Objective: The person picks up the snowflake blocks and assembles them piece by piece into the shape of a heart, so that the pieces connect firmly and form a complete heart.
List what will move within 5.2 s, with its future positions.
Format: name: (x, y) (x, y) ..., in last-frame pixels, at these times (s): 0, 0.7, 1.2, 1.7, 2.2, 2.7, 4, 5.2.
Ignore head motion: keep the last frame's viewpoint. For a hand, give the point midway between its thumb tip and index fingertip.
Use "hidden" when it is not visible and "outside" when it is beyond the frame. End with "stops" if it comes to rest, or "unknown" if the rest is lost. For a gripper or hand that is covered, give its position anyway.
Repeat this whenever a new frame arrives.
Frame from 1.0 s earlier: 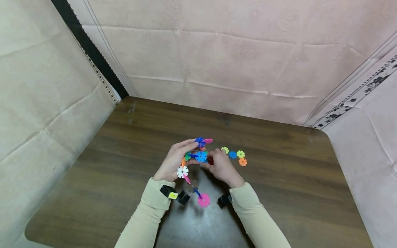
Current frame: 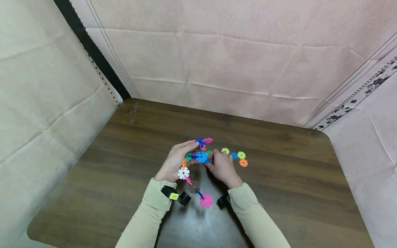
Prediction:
multicolored snowflake block chain: (189, 158) (191, 159) (191, 160) (191, 160) (192, 160) (192, 161) (189, 161) (187, 176)
light blue snowflake block: (210, 161) (221, 140) (220, 142) (219, 143) (218, 143) (219, 144) (217, 146) (208, 147)
right hand: (206, 162) (221, 139) (220, 139) (218, 140) (217, 140) (218, 141) (218, 144) (210, 151)

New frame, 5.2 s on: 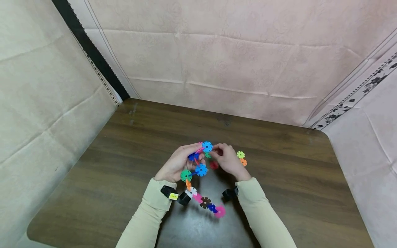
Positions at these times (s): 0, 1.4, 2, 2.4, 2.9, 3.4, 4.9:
green snowflake block: (208, 155) (216, 146) (213, 146) (213, 146) (212, 147) (215, 147) (211, 147)

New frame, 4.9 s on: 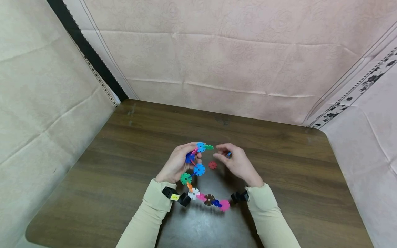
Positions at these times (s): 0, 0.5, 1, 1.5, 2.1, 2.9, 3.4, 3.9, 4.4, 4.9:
multicolored snowflake block chain: (186, 178) (187, 180) (186, 181) (186, 181) (187, 180) (188, 182) (188, 184) (185, 181) (180, 184) (179, 186)
light blue snowflake block: (202, 147) (200, 148) (199, 147) (199, 147) (200, 147) (202, 149) (197, 150) (186, 148) stops
green snowflake block: (209, 147) (208, 147) (206, 146) (207, 146) (208, 146) (209, 148) (203, 148) (191, 144) stops
red snowflake block: (213, 165) (213, 165) (213, 166) (219, 154) (217, 146) (216, 149) (210, 146) (198, 142) stops
left hand: (199, 146) (200, 146) (199, 146) (199, 146) (200, 146) (203, 147) (199, 147) (189, 142) stops
right hand: (213, 153) (209, 168) (211, 169) (215, 148) (214, 146) (212, 147) (209, 146) (205, 141) (199, 146) (200, 149)

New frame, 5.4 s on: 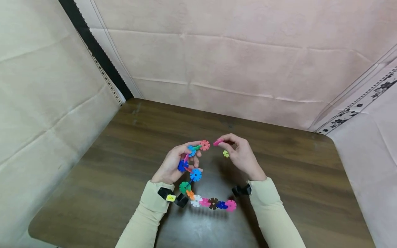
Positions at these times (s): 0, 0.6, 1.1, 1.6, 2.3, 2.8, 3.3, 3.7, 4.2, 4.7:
multicolored snowflake block chain: (185, 187) (187, 189) (188, 190) (190, 191) (193, 193) (199, 198) (199, 199) stops
light blue snowflake block: (192, 151) (195, 153) (197, 154) (198, 157) (198, 158) (201, 163) (198, 165) stops
green snowflake block: (198, 147) (200, 149) (203, 151) (203, 153) (203, 154) (207, 158) (204, 159) (201, 157) (202, 159) hidden
red snowflake block: (205, 145) (208, 147) (211, 149) (211, 150) (211, 152) (215, 154) (211, 156) (209, 154) (209, 156) (209, 158)
left hand: (196, 146) (199, 147) (201, 148) (204, 148) (206, 149) (213, 152) (210, 150) (208, 150) (210, 152) (210, 153)
right hand: (216, 144) (217, 146) (217, 147) (217, 149) (216, 151) (219, 151) (231, 145) (234, 156) stops

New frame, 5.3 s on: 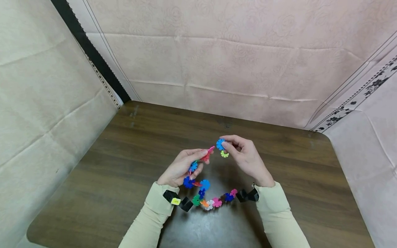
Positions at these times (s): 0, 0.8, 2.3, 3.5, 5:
light blue snowflake block: (194, 166) (194, 167) (189, 170) (189, 174) (190, 175)
light blue snowflake block: (221, 144) (216, 145) (206, 144) (209, 148) (211, 149)
orange snowflake block: hidden hidden (242, 164) (218, 142) (218, 141)
right hand: (221, 142) (215, 143) (242, 167) (218, 142) (216, 139)

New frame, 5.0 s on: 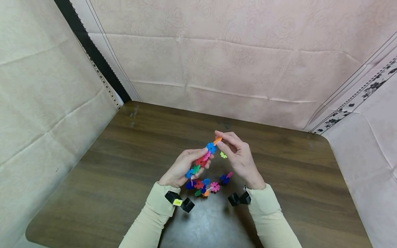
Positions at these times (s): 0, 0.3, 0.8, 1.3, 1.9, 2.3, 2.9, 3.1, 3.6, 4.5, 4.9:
multicolored snowflake block chain: (198, 193) (197, 192) (196, 191) (199, 192) (198, 194) (201, 197) (203, 200) (202, 200) (203, 199) (202, 199) (196, 188)
light blue snowflake block: (190, 174) (190, 173) (189, 173) (190, 174) (185, 176) (185, 178) (186, 181) (186, 182) hidden hidden (195, 161)
green snowflake block: (196, 169) (195, 168) (194, 168) (196, 169) (191, 171) (190, 171) (191, 175) (191, 177) (195, 178) (198, 163) (199, 156)
red snowflake block: (201, 163) (200, 162) (199, 162) (200, 162) (195, 163) (193, 162) (196, 167) (198, 169) hidden hidden (206, 154)
pink snowflake block: (207, 156) (206, 155) (205, 155) (206, 155) (201, 157) (199, 158) (199, 163) hidden hidden hidden (212, 152)
light blue snowflake block: (212, 148) (211, 148) (210, 147) (210, 147) (205, 151) (204, 151) (204, 157) (204, 154) (208, 156) (209, 156) (217, 149)
orange snowflake block: (218, 141) (216, 141) (215, 141) (215, 141) (210, 143) (207, 144) (207, 146) (211, 149) (215, 152) (216, 153) (225, 148)
lime snowflake block: (241, 158) (241, 158) (241, 158) (241, 158) (241, 158) (241, 157) (242, 158) (234, 151) (223, 146) (221, 149) (231, 146)
left hand: (208, 155) (207, 154) (207, 154) (207, 153) (203, 153) (203, 151) (206, 150) (209, 153) (214, 155) (216, 155) (199, 145)
right hand: (216, 139) (215, 139) (214, 139) (214, 140) (235, 140) (239, 157) (240, 158) (233, 152) (221, 144) (219, 149) (231, 144)

